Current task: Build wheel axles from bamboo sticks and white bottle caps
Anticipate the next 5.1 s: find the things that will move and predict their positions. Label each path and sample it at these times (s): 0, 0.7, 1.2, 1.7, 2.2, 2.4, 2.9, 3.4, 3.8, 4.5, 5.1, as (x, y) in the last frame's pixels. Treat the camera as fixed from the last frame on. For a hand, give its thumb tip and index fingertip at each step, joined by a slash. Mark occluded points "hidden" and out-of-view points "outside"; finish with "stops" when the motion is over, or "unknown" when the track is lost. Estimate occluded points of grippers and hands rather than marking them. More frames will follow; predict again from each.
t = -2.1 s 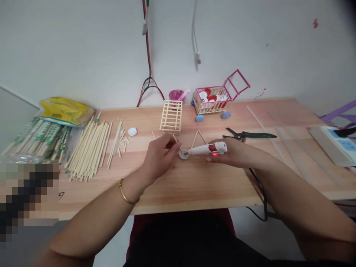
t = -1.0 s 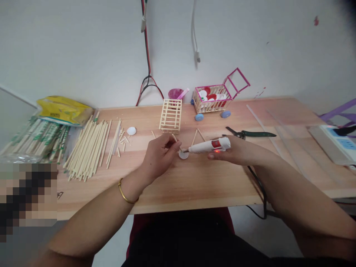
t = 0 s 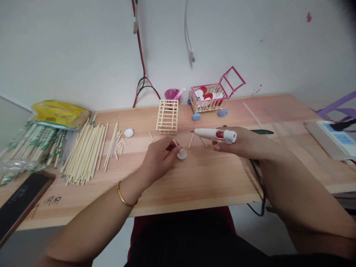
white hot glue gun: (215, 134) (203, 137) (209, 135) (208, 138) (208, 131) stops
short bamboo stick: (175, 143) (179, 147) (180, 149) (180, 147) (185, 147) stops
left hand: (180, 148)/(179, 150) (182, 150)/(183, 151) (183, 152)/(183, 151) (183, 151)/(182, 151) (185, 152)/(185, 152) (186, 156)/(186, 149) (184, 157)/(184, 153) (183, 158)/(182, 156) stops
right hand: (213, 149)/(215, 146) (200, 152)/(206, 143) (208, 143)/(212, 137) (207, 148)/(212, 137) (188, 155)/(184, 149) (188, 151)/(187, 150) (188, 150)/(186, 150) (186, 153)/(185, 153) stops

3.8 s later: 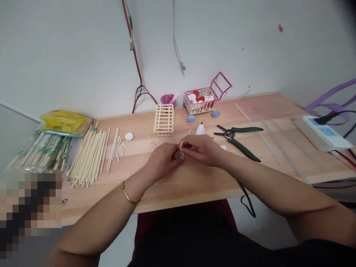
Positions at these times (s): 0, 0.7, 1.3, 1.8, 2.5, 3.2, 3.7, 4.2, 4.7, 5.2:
white bottle cap: (179, 156) (180, 156) (179, 155) (180, 156) (181, 156) (181, 156) (179, 155) (177, 153) (175, 149) (171, 145)
short bamboo stick: (181, 146) (181, 147) (181, 147) (181, 146) (180, 146) (180, 146) (179, 146) (178, 145) (175, 141) (170, 137)
left hand: (181, 158)/(179, 156) (181, 158)/(179, 156) (181, 157)/(180, 157) (180, 159)/(183, 153) (182, 153)/(181, 155) (181, 155)/(180, 155) (181, 159)/(181, 150) (180, 156)/(179, 146) (177, 153)/(175, 141) (173, 149)/(171, 139)
right hand: (183, 150)/(182, 151) (183, 151)/(182, 152) (183, 149)/(183, 152) (183, 150)/(182, 151) (182, 149)/(183, 151) (181, 149)/(181, 151) (182, 151)/(181, 151) (185, 145)/(180, 143) stops

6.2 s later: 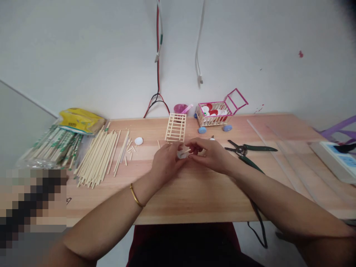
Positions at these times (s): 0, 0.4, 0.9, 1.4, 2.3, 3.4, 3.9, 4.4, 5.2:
white bottle cap: (182, 154) (184, 153) (188, 156) (187, 157) (187, 158) stops
short bamboo stick: (186, 150) (190, 150) (194, 150) (198, 151) (196, 150) (186, 154) stops
left hand: (186, 159)/(183, 147) (191, 159)/(181, 151) (190, 162)/(187, 149) (190, 163)/(188, 149) (191, 164)/(191, 152) (188, 160)/(186, 148) (186, 158)/(185, 158) stops
right hand: (192, 155)/(185, 147) (191, 161)/(186, 152) (196, 156)/(187, 149) (193, 156)/(190, 156) (192, 156)/(189, 158) (192, 158)/(185, 151) (185, 165)/(187, 161) stops

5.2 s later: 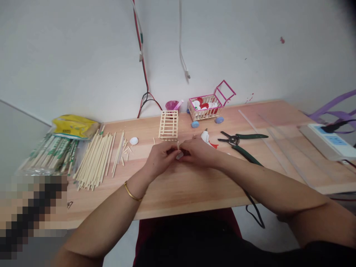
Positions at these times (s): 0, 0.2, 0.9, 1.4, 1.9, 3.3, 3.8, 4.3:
left hand: (178, 151)/(178, 154) (179, 151)/(178, 154) (178, 151)/(178, 154) (178, 151)/(178, 154) (178, 151)/(179, 153) (178, 151)/(179, 153) (178, 151)/(179, 153) (182, 154)/(178, 144)

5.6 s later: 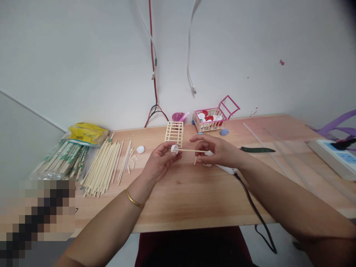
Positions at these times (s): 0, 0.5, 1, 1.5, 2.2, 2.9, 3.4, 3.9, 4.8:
white bottle cap: (175, 150) (174, 149) (177, 151) (179, 150) (179, 154) (178, 152) (177, 152) (181, 155) (187, 160)
left hand: (177, 154)/(175, 144) (179, 155)/(174, 143) (181, 158)/(177, 148) (175, 151)/(178, 148) (177, 153)/(178, 150) (182, 160)/(179, 144) (179, 154)/(180, 151) (178, 154)/(184, 156) (184, 161)/(186, 157)
right hand: (198, 162)/(191, 142) (196, 154)/(193, 150) (194, 152)/(193, 151) (196, 149)/(196, 151) (195, 152)/(196, 154) (195, 150)/(197, 154) (195, 157)/(193, 149) (191, 160)/(187, 147) (186, 165)/(188, 158)

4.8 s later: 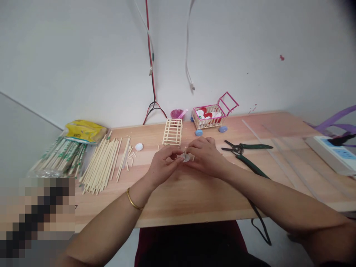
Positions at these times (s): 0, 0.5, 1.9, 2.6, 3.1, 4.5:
white bottle cap: (186, 157) (184, 164) (183, 164) (184, 165) (183, 162) (184, 165)
left hand: (183, 158)/(185, 154) (183, 159)/(184, 160) (184, 158)/(184, 160) (186, 158)/(185, 160) (186, 167)/(185, 161) (188, 173)/(185, 164)
right hand: (184, 162)/(186, 155) (182, 167)/(185, 162) (182, 166)/(186, 163) (187, 156)/(182, 151) (185, 156)/(186, 158) (184, 159)/(188, 161)

